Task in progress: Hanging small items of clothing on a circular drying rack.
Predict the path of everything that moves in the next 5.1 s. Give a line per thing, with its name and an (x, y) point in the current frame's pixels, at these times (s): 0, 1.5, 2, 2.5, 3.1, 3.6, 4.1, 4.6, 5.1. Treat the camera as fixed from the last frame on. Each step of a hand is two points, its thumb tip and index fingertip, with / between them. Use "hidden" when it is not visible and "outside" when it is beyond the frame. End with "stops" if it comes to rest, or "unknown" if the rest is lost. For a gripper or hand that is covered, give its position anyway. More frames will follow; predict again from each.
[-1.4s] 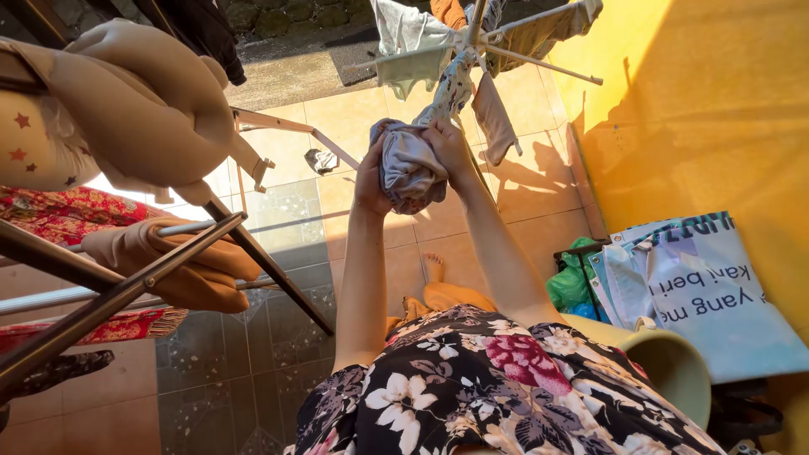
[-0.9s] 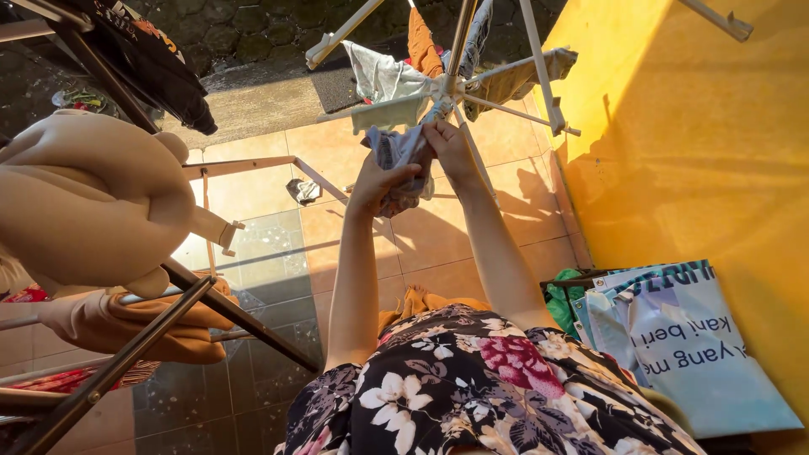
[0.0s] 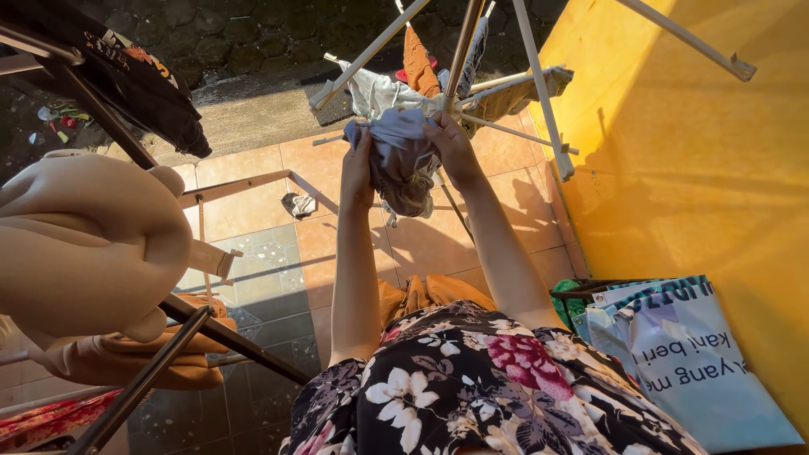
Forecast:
light blue underwear: (402, 158) (438, 149) (424, 155) (437, 162) (446, 131) (468, 109) (455, 153) (449, 175) (474, 178)
left hand: (364, 132)/(378, 128) (388, 123)/(414, 118) (422, 138)/(431, 135) (397, 132)/(406, 136) (413, 144)/(410, 151) (430, 175)/(426, 155) (415, 183)/(403, 175) (409, 177)/(413, 187) (433, 173)/(429, 163)
right hand: (426, 125)/(425, 130) (479, 118)/(478, 124) (437, 148)/(428, 151) (489, 120)/(492, 126) (494, 103)/(511, 124) (535, 97)/(536, 100) (494, 130)/(492, 120) (508, 146)/(509, 149) (536, 173)/(543, 181)

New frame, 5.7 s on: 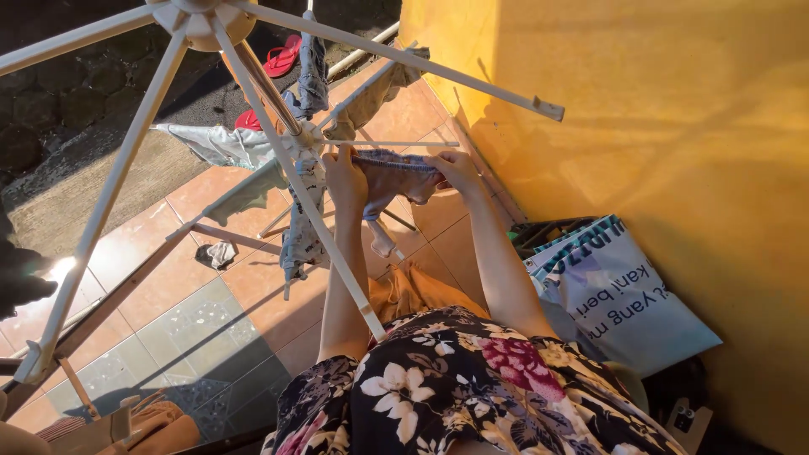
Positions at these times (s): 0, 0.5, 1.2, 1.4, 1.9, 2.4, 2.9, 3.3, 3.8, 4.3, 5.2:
light blue underwear: (398, 173) (403, 148) (389, 146) (382, 150) (397, 149) stops
navy shorts: hidden hidden hidden hidden hidden hidden hidden hidden hidden (593, 360) (649, 376)
left hand: (353, 161)/(353, 151) (361, 140)/(363, 131) (379, 159)/(369, 129) (381, 159)/(366, 135) (380, 186)/(362, 166) (377, 269)/(363, 247) (502, 330)/(492, 302) (581, 352)/(570, 328) (616, 372)/(610, 354) (608, 371)/(603, 353) (638, 362)/(626, 348)
right hand: (426, 158)/(429, 168) (432, 126)/(431, 141) (408, 147)/(413, 135) (402, 148)/(401, 142) (393, 173)/(392, 168) (397, 250)/(396, 244) (543, 324)/(543, 320) (616, 348)/(617, 344) (591, 357)/(591, 349) (577, 356)/(571, 360) (660, 352)/(653, 343)

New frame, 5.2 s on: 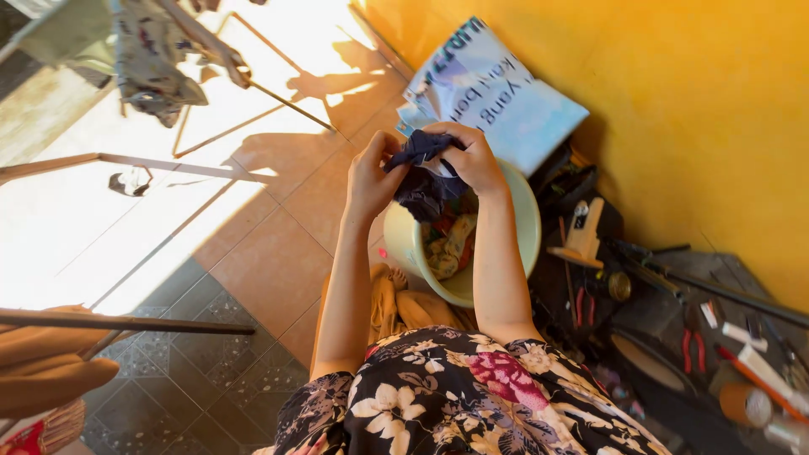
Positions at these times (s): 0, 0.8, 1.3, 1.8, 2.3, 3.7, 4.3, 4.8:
navy shorts: (426, 173) (97, 198) (46, 205) (23, 134) outside outside outside outside
left hand: (409, 159)/(397, 148) (85, 185)/(54, 177) outside outside outside outside outside outside
right hand: (434, 146)/(423, 136) (154, 227)/(136, 205) (55, 179)/(28, 160) outside outside outside outside outside

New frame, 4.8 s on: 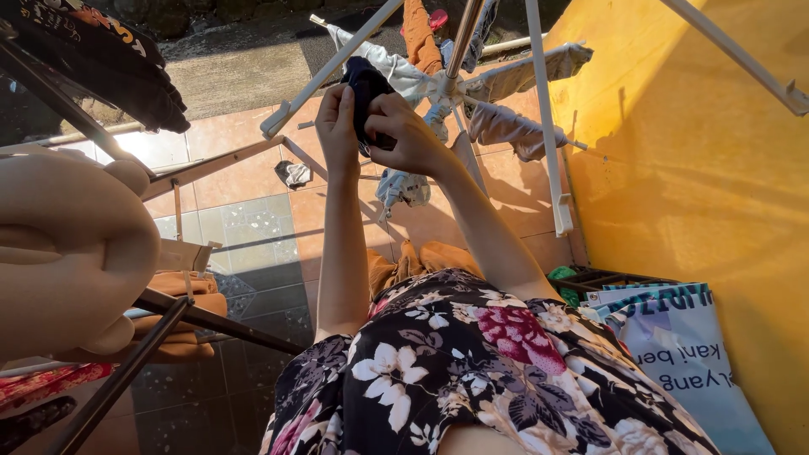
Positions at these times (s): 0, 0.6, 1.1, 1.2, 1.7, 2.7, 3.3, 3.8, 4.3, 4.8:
navy shorts: (369, 104) (391, 127) (374, 121) (369, 120) (407, 134) (395, 110) (386, 127) (408, 105) (418, 119) (428, 123)
left hand: (343, 89)/(353, 90) (380, 106)/(373, 86) (342, 98)/(324, 105) (338, 98)/(313, 101) (383, 122)/(381, 114) (398, 127)/(355, 98) (342, 96)/(353, 84) (396, 131)/(371, 96) (402, 116)/(393, 112) (405, 136)/(408, 94)
right hand: (372, 145)/(376, 134) (382, 114)/(375, 97) (429, 87)/(429, 87) (424, 88)/(424, 89) (405, 88)/(414, 66) (427, 60)/(418, 75) (392, 104)/(408, 95) (444, 54)/(428, 42) (443, 101)/(460, 77) (446, 107)/(455, 101)

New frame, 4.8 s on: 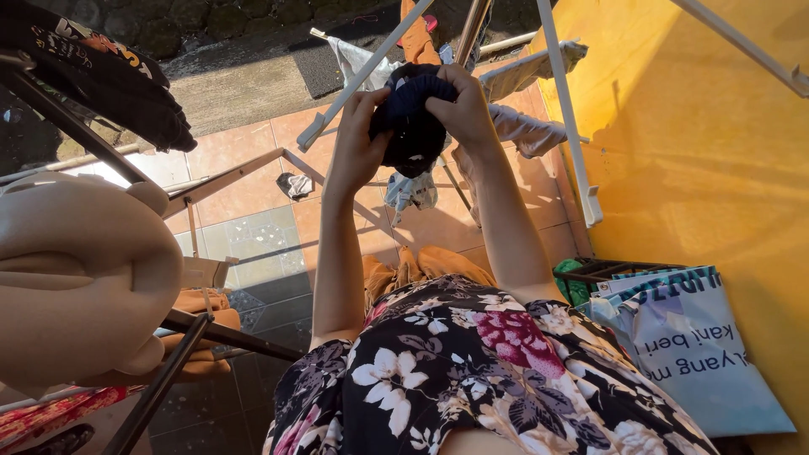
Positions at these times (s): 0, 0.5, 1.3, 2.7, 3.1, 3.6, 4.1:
navy shorts: (412, 120) (430, 105) (468, 94) (443, 78) (464, 86) (473, 82) (562, 72)
circular drying rack with white arms: (460, 63) (460, 63) (460, 63) (460, 63) (460, 63) (460, 63) (509, 65)
left hand: (390, 134)/(390, 92) (366, 151)/(355, 117) (424, 175)/(405, 138) (394, 85)/(381, 83) (405, 110)/(377, 65) (464, 158)/(450, 92) (529, 158)/(543, 129)
right hand: (429, 103)/(438, 97) (477, 69)/(486, 65) (540, 55)/(556, 42) (462, 0)/outside outside (496, 13)/outside (561, 235)/(570, 167)

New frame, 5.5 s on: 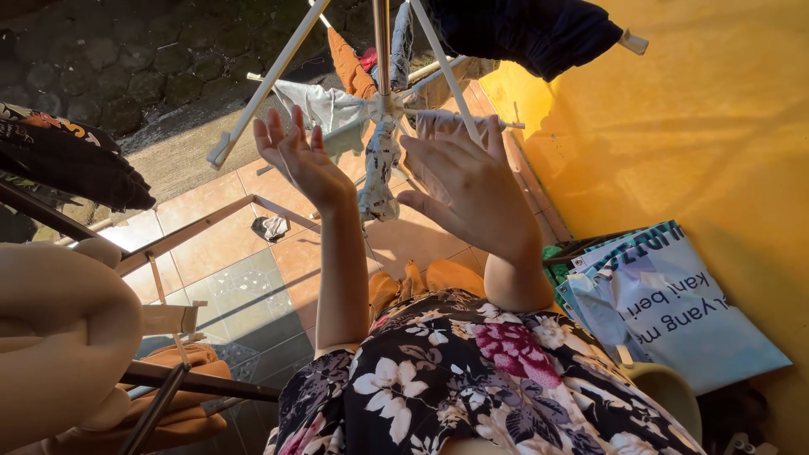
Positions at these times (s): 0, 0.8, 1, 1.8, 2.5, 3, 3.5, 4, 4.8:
pale printed small garment: hidden (637, 411) (637, 411) (605, 382) (607, 378) (648, 329) (501, 289) (399, 296) (362, 213)
left hand: (297, 129)/(265, 113) (451, 262)/(433, 225) (530, 298)/(522, 261) (602, 380)/(583, 366) (591, 356)/(589, 355) (638, 334)/(641, 320) (499, 300)/(481, 266) (383, 281)/(367, 258) (312, 215)/(303, 199)
right hand: (399, 202)/(402, 144) (508, 291)/(528, 268) (586, 331)/(613, 315) (601, 395)/(602, 391) (597, 369)/(592, 362) (660, 359)/(648, 326) (507, 290)/(512, 280) (415, 283)/(406, 283) (390, 174)/(387, 183)

